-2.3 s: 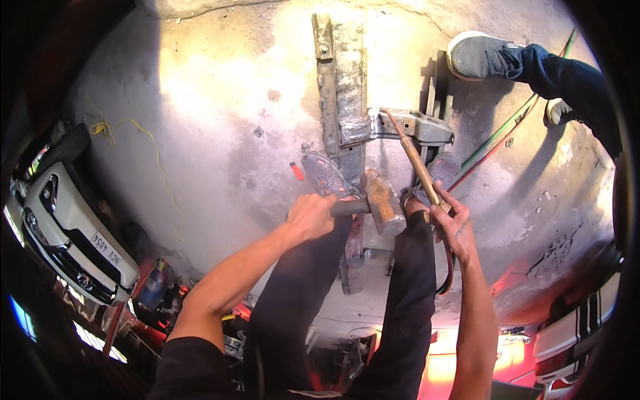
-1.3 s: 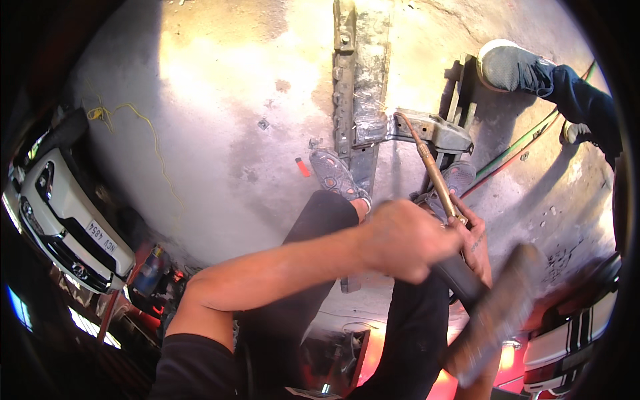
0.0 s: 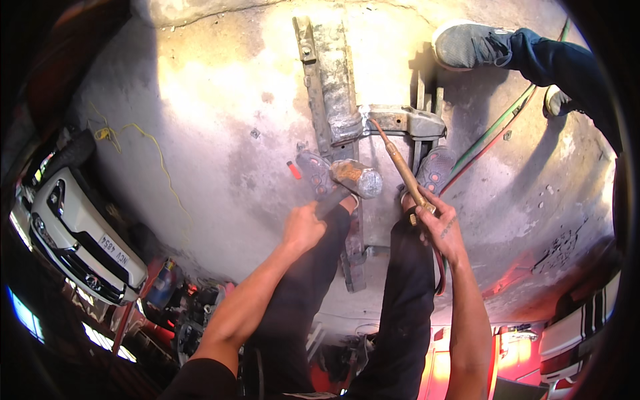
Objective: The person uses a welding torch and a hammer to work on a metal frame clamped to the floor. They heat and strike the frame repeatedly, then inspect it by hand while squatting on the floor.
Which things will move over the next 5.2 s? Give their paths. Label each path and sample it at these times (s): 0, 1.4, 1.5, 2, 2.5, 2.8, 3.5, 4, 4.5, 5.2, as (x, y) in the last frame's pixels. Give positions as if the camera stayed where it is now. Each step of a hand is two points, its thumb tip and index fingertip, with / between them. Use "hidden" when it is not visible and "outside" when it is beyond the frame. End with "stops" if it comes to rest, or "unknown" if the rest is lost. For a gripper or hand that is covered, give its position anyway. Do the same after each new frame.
rusty short-handled sledgehammer: (348, 185) (493, 382) (496, 377) (360, 230) (356, 183) (355, 183) (464, 313) (344, 147) (359, 196) (369, 197)
brass welding torch with hoses: (405, 172) (409, 180) (411, 177) (409, 176) (405, 178) (405, 171) (407, 165) (415, 164) (405, 178) (404, 178)
left hand: (318, 221)/(318, 210) (447, 340)/(443, 330) (460, 330)/(457, 320) (318, 234)/(320, 225) (318, 215)/(317, 206) (316, 215)/(313, 205) (394, 297)/(395, 282) (302, 177)/(302, 168) (313, 220)/(312, 207) (329, 227)/(326, 215)
right hand: (418, 208)/(418, 190) (426, 215)/(425, 197) (430, 212)/(430, 191) (426, 214)/(426, 194) (420, 214)/(419, 195) (419, 209)/(419, 188) (423, 203)/(422, 183) (431, 207)/(432, 186) (417, 214)/(418, 195) (418, 215)/(419, 197)

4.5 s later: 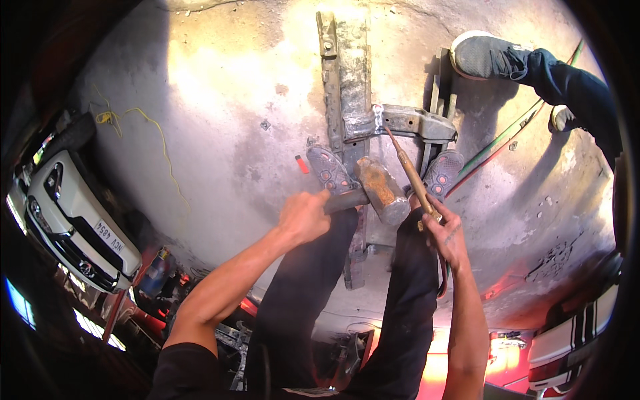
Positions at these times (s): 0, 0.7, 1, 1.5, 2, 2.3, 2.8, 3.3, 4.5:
rusty short-handled sledgehammer: (370, 194) (381, 197) (382, 200) (495, 355) (344, 200) (313, 163) (273, 110) (275, 130) (275, 130)
brass welding torch with hoses: (415, 180) (414, 180) (412, 179) (415, 179) (419, 184) (422, 185) (439, 187) (458, 207) (554, 283)
left hand: (322, 215)/(322, 202) (338, 224)/(335, 211) (335, 224)/(335, 209) (429, 286)/(431, 276) (304, 214)/(304, 207) (300, 208)/(299, 199) (280, 147)/(270, 142) (292, 240)/(284, 223) (374, 355)/(373, 345)
right hand: (425, 216)/(426, 197) (426, 217)/(426, 199) (425, 217)/(425, 198) (431, 216)/(430, 197) (433, 226)/(435, 204) (432, 236)/(436, 208) (448, 239)/(455, 210) (473, 262)/(479, 226) (543, 336)/(566, 286)

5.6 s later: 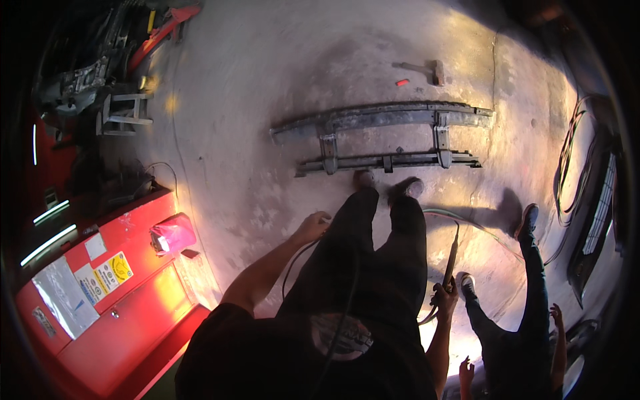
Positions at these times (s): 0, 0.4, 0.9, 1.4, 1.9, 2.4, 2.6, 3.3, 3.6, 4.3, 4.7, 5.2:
brass welding torch with hoses: (451, 260) (456, 245) (428, 262) (396, 266) (410, 251) (428, 233) (433, 217) (427, 203) (424, 198) stops
gray metal bumper frame: (383, 135) (383, 135) (383, 135) (383, 135) (383, 135) (383, 135) (383, 135) (389, 125) (390, 125) (381, 143) (377, 121) (384, 109)
left hand: (328, 227)/(329, 220) (349, 244)/(348, 233) (328, 265)/(331, 255) (312, 264)/(318, 261) (356, 279)/(363, 264) (352, 244)/(356, 241) (363, 195)/(364, 181) (364, 167)/(373, 150) (357, 157)/(368, 143) (350, 161)/(359, 150) (358, 120)/(349, 107) (358, 104)/(351, 91)
right hand: (438, 287)/(449, 276) (445, 269)/(452, 257) (430, 269)/(435, 265) (411, 278)/(419, 271) (413, 270)/(420, 266) (431, 260)/(429, 258) (438, 242)/(435, 239) (432, 244)/(430, 241) (449, 221)/(454, 220) (405, 159)/(404, 154) (403, 129)/(404, 116) (380, 143)/(384, 133)

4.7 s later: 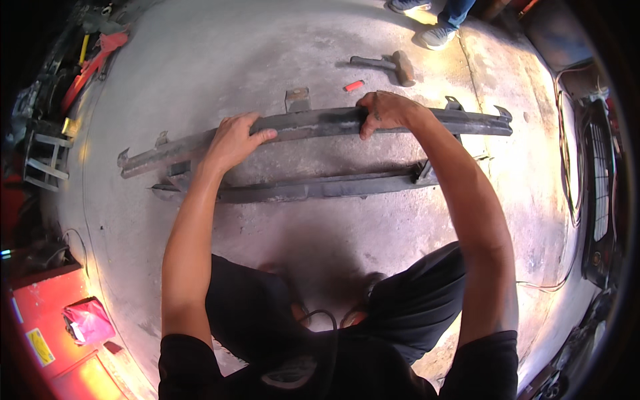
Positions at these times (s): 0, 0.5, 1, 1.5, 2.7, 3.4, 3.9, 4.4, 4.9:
gray metal bumper frame: (315, 151) (326, 134) (324, 134) (321, 152) (291, 151) (296, 154) (300, 158) stops
left hand: (275, 136)/(258, 118) (276, 113)/(262, 92) (273, 114)/(269, 84) (284, 115)/(282, 94) (293, 181)/(299, 189) (276, 186)/(284, 188) (265, 189)/(270, 191) stops
right hand: (367, 140)/(365, 119) (324, 188)/(329, 169) (315, 175)/(324, 173) (327, 178)/(328, 177) (328, 192)/(334, 157) (329, 204)/(325, 160) (325, 206)/(322, 161) stops

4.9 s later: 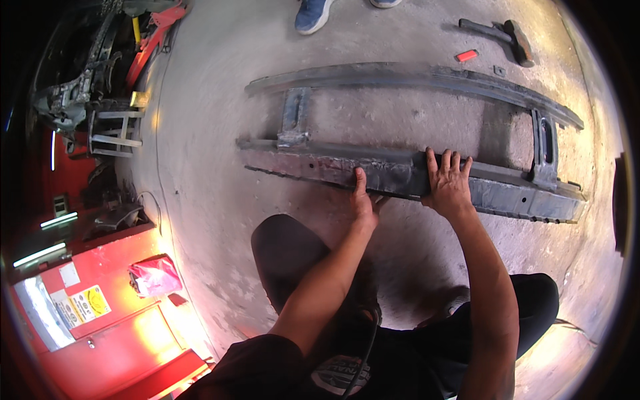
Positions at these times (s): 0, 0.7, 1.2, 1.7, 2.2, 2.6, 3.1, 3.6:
right hand: (426, 201)/(432, 148) (426, 203)/(431, 148) (425, 205)/(433, 150) (428, 204)/(430, 150) (427, 207)/(425, 160) stops

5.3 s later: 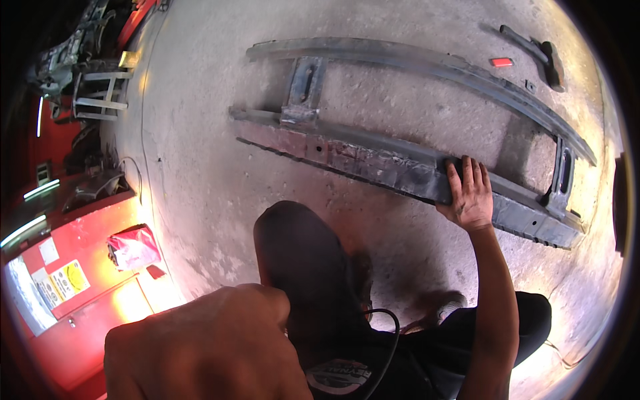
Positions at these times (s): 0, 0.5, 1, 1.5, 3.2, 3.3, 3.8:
gray metal bumper frame: (417, 133) (409, 127) (428, 135) (431, 136) (468, 147) (472, 144) (472, 139)
right hand: (442, 204)/(451, 159) (439, 201)/(448, 156) (435, 201)/(446, 158) (434, 200)/(446, 159) (419, 198)/(432, 156) (421, 194)/(434, 154) (425, 171)/(429, 147)

